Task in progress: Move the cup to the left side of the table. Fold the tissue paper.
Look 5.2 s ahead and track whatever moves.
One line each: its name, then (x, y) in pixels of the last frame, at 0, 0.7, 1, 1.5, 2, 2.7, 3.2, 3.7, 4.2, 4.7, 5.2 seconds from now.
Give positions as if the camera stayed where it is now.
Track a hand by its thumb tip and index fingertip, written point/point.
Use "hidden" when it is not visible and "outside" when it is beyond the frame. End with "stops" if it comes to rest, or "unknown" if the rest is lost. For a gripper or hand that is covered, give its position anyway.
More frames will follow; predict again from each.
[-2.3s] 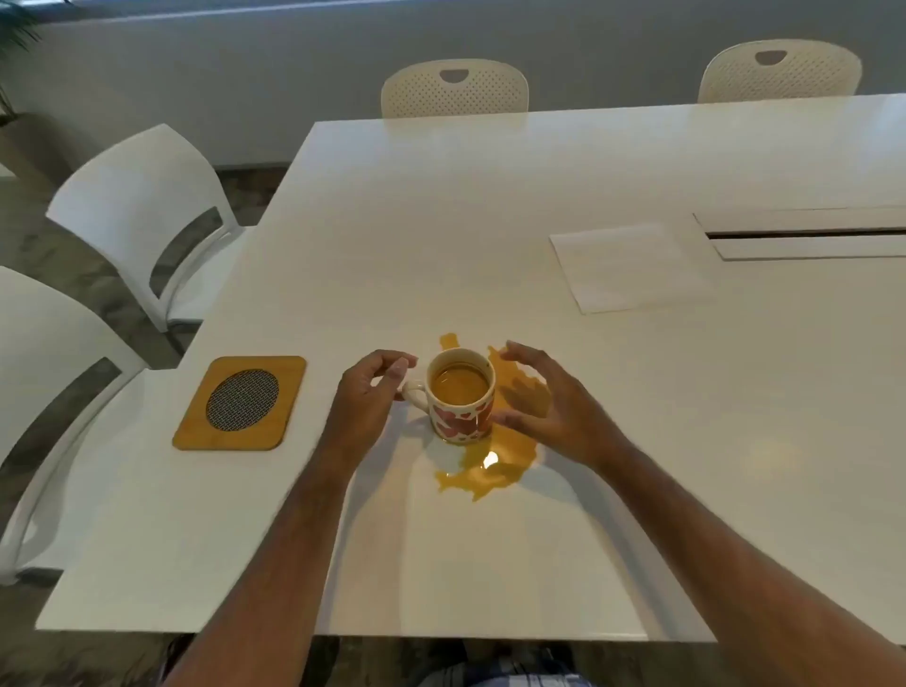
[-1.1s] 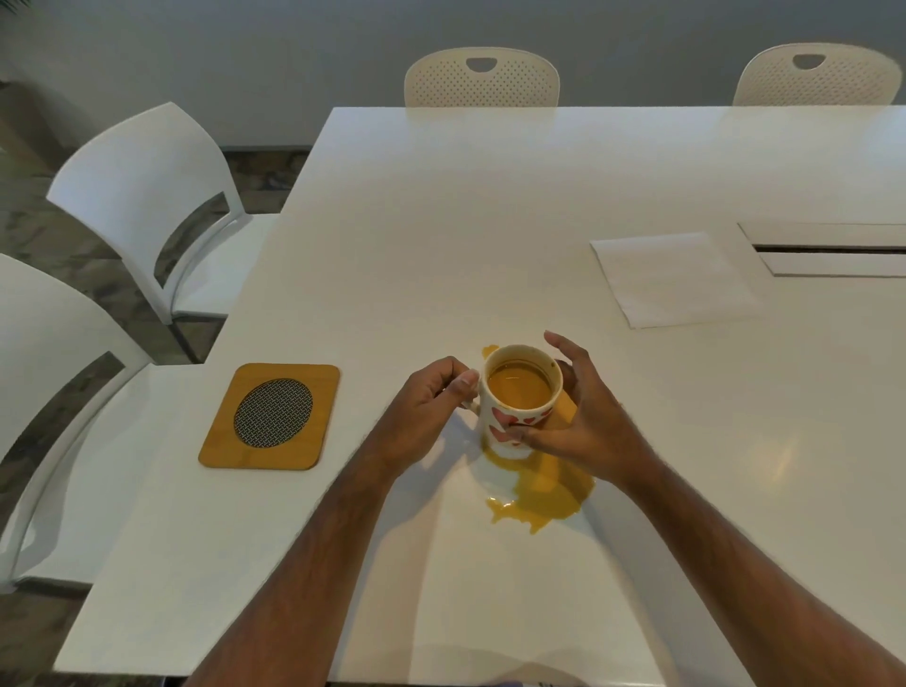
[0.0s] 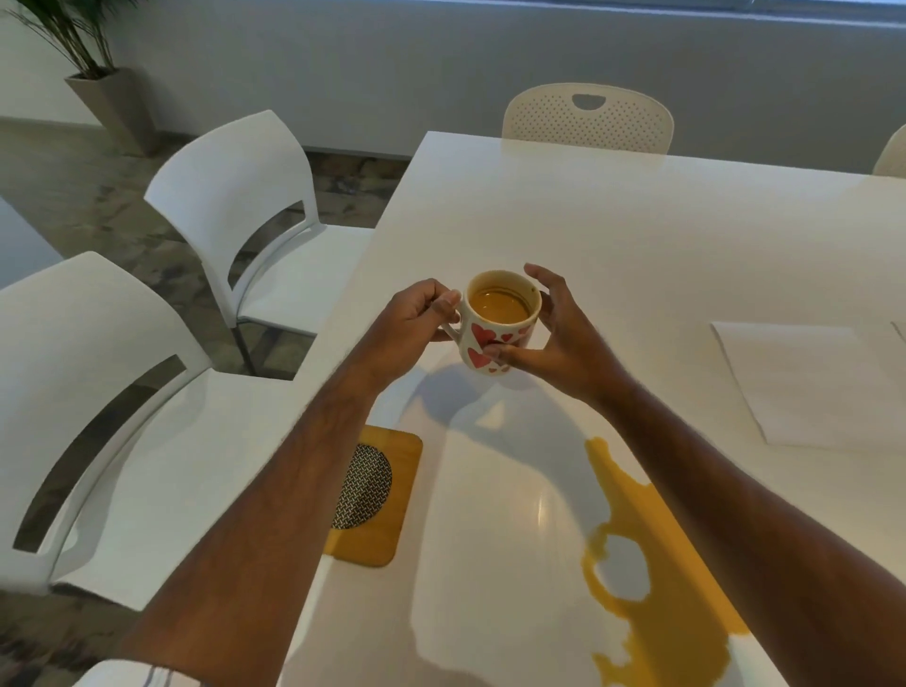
white mug with red hearts: (498, 323) (439, 269) (433, 267) (427, 278) (424, 282) stops
left hand: (449, 294)/(454, 314) (395, 243)/(404, 260) (393, 243)/(401, 259) (387, 255)/(395, 270) (387, 262)/(394, 276) (382, 261)/(393, 277) (367, 257)/(366, 252) (394, 276)/(377, 255) (493, 362)/(464, 319) (561, 466)/(533, 412) (581, 483)/(542, 432)
right hand: (488, 354)/(524, 268) (428, 290)/(458, 223) (422, 288)/(449, 225) (419, 299)/(446, 231) (417, 305)/(444, 236) (413, 310)/(440, 242) (434, 321)/(465, 254) (493, 328)/(522, 277) (590, 385)/(600, 341) (708, 465)/(703, 424) (811, 516)/(783, 487)

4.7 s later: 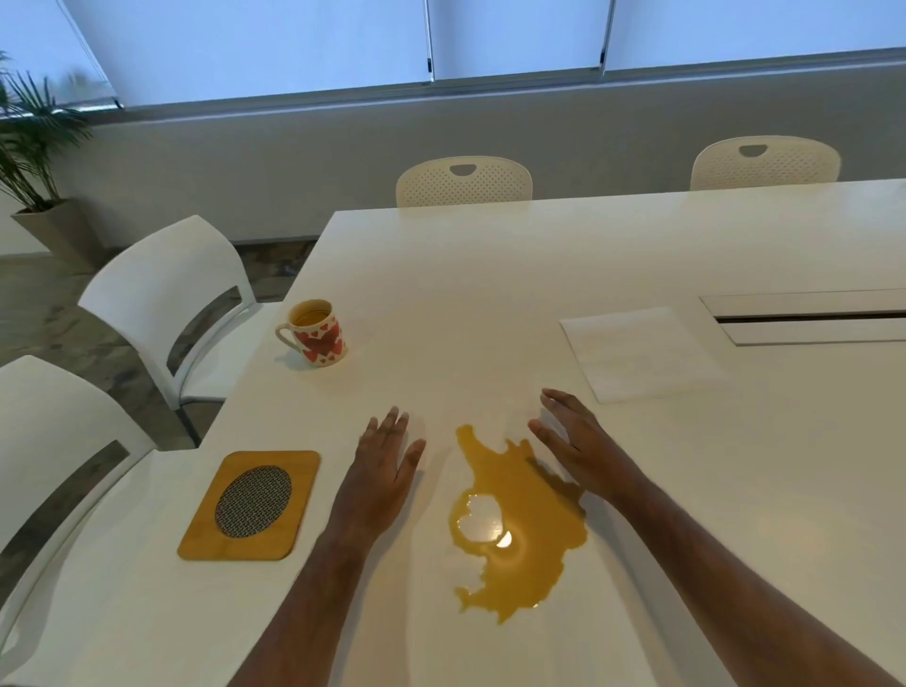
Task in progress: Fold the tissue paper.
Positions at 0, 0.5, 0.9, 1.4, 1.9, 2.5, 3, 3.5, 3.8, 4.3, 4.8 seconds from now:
left hand: (419, 445)/(405, 412) (438, 456)/(418, 428) (478, 432)/(455, 399) (508, 409)/(482, 381) (559, 397)/(547, 382) (597, 392)/(598, 380) (603, 376)/(606, 381) (601, 374)/(604, 381) (599, 378)/(607, 375) (608, 385)/(598, 375) (608, 393)/(600, 380)
right hand: (531, 422)/(542, 396) (612, 445)/(611, 433) (614, 421)/(622, 406) (605, 400)/(616, 397) (617, 380)/(626, 386) (621, 384)/(627, 388) (626, 391)/(621, 390) (623, 386)/(621, 388) (625, 384)/(621, 387) (630, 376)/(629, 382) (711, 311)/(704, 321)

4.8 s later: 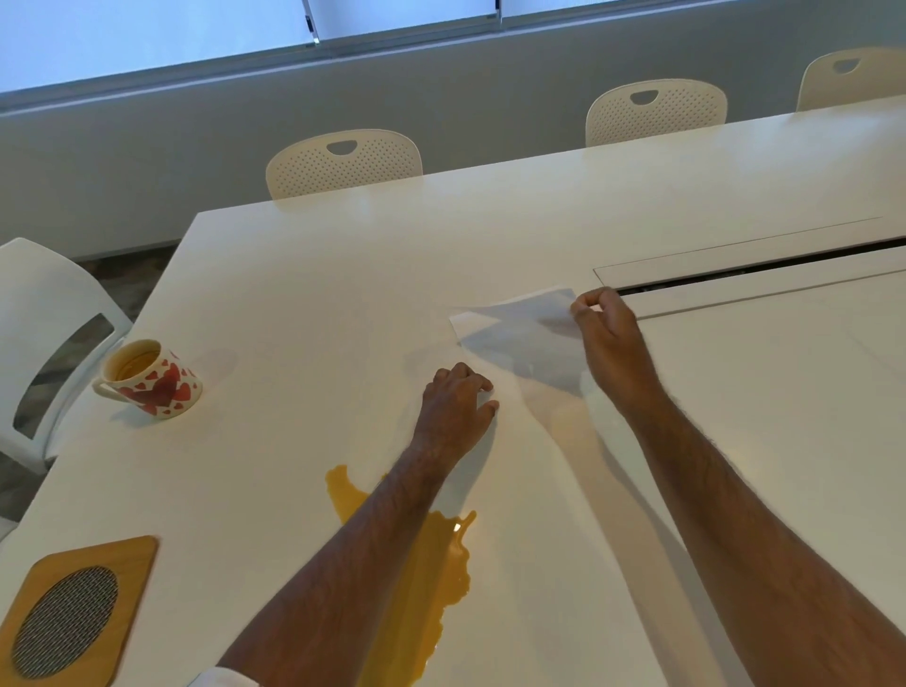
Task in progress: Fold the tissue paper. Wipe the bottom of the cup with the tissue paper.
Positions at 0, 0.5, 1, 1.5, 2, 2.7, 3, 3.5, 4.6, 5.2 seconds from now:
white tissue paper: (532, 336) (545, 343) (523, 399) (487, 423) (432, 439) (315, 481) (275, 533) (211, 528) (158, 367) (111, 328)
left hand: (494, 401)/(487, 385) (474, 349)/(455, 336) (448, 378)/(451, 366) (478, 384)/(470, 377) (386, 377)/(418, 389) (264, 451)/(274, 446) (216, 489)/(224, 475) (176, 500)/(195, 485) (76, 408)/(71, 397) (90, 384)/(98, 372)
right hand: (579, 303)/(574, 314) (594, 267)/(583, 297) (606, 283)/(586, 305) (519, 330)/(507, 339) (425, 390)/(436, 346) (320, 463)/(324, 398) (283, 487)/(258, 477) (235, 481)/(191, 460) (171, 361)/(145, 360) (118, 319)/(123, 326)

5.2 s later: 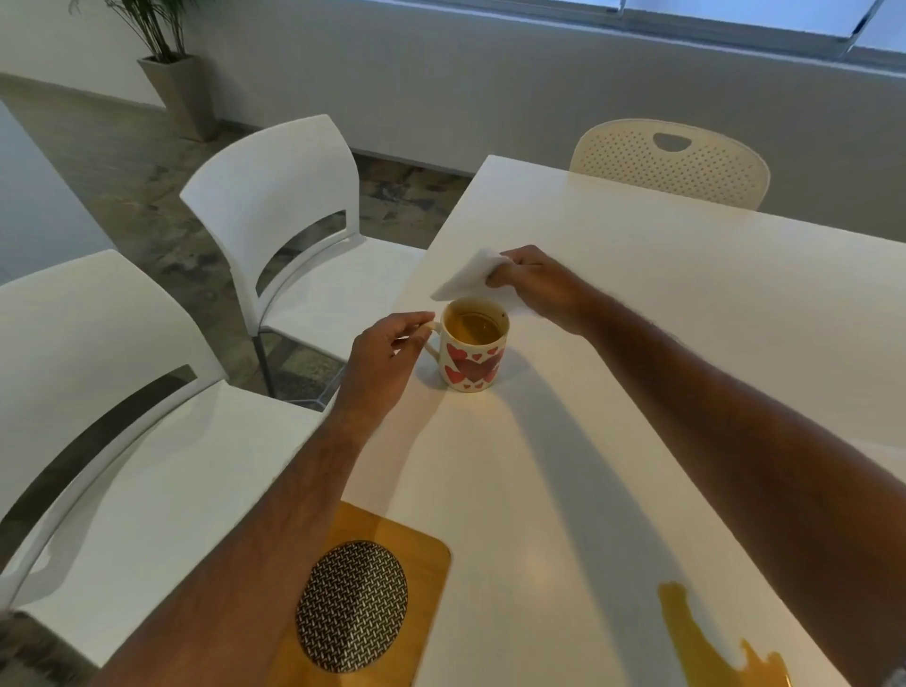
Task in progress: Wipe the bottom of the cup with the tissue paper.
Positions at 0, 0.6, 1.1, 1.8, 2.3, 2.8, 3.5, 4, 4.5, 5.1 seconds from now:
white tissue paper: (473, 278) (476, 283) (487, 292) (502, 299) (509, 306) (512, 305) (518, 337) (519, 342) (523, 341) (516, 363)
right hand: (482, 271)/(476, 278) (470, 271)/(456, 289) (494, 284)/(472, 305) (500, 293)/(479, 314) (510, 300)/(487, 311) (516, 307)/(494, 310) (514, 345)/(498, 342) (510, 359)/(499, 360) (518, 354)/(515, 344) (500, 362)/(510, 364)

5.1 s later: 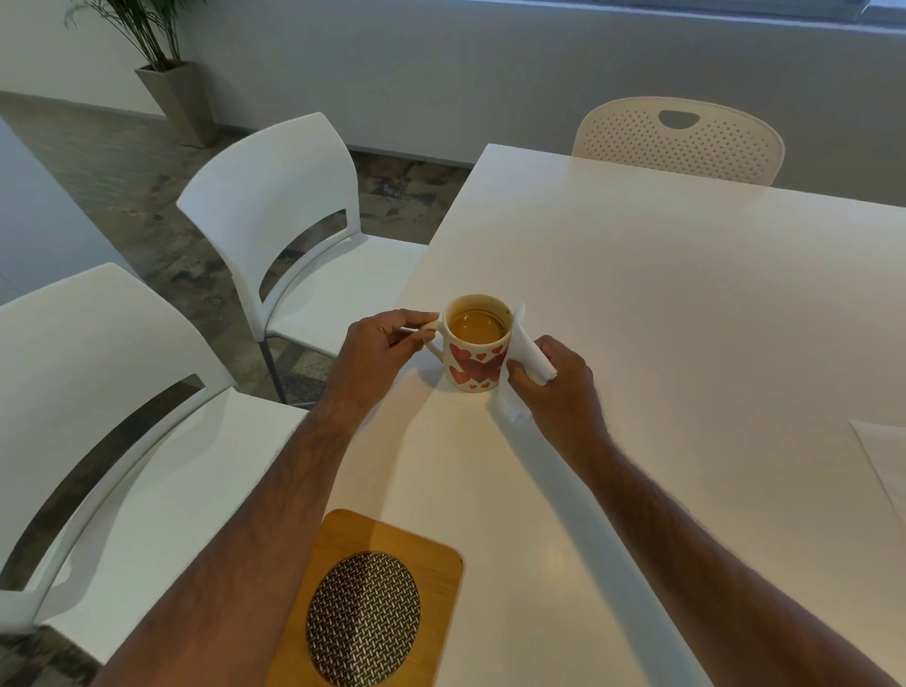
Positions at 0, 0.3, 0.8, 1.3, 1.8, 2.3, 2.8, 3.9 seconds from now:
white tissue paper: (524, 360) (509, 358) (491, 371) (453, 366) (438, 339) (435, 376) (579, 300) (540, 363)
right hand: (507, 359)/(517, 361) (491, 359)/(503, 355) (474, 366)/(485, 357) (449, 377)/(447, 359) (425, 368)/(421, 334) (438, 394)/(428, 391) (614, 318)/(613, 326) (557, 361)/(534, 358)

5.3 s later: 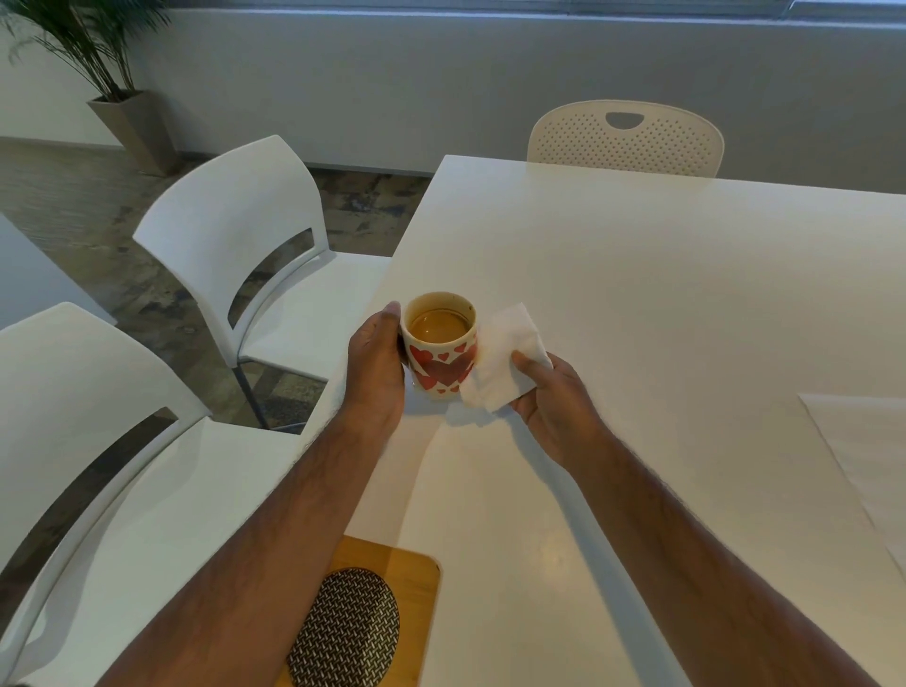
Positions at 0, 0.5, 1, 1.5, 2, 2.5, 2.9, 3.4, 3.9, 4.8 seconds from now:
white mug with red hearts: (440, 344) (436, 324) (451, 322) (441, 315) (423, 314) (421, 306) (424, 299) (427, 312) (427, 306) (433, 342)
white tissue paper: (503, 357) (543, 352) (454, 380) (480, 366) (546, 309) (479, 341) (419, 386) (545, 350) (495, 338) (529, 445)
left hand: (394, 302)/(416, 312) (386, 284)/(412, 295) (400, 279)/(425, 286) (389, 272)/(412, 279) (370, 270)/(397, 280) (368, 264)/(392, 269) (375, 257)/(393, 261) (374, 271)/(399, 279) (378, 267)/(401, 275) (392, 305)/(412, 316)
right hand: (516, 356)/(501, 346) (556, 360)/(546, 345) (489, 352)/(451, 340) (514, 354)/(481, 345) (579, 311)/(551, 311) (441, 357)/(439, 339) (434, 404)/(413, 382) (572, 319)/(569, 350) (470, 355)/(465, 341) (552, 424)/(565, 463)

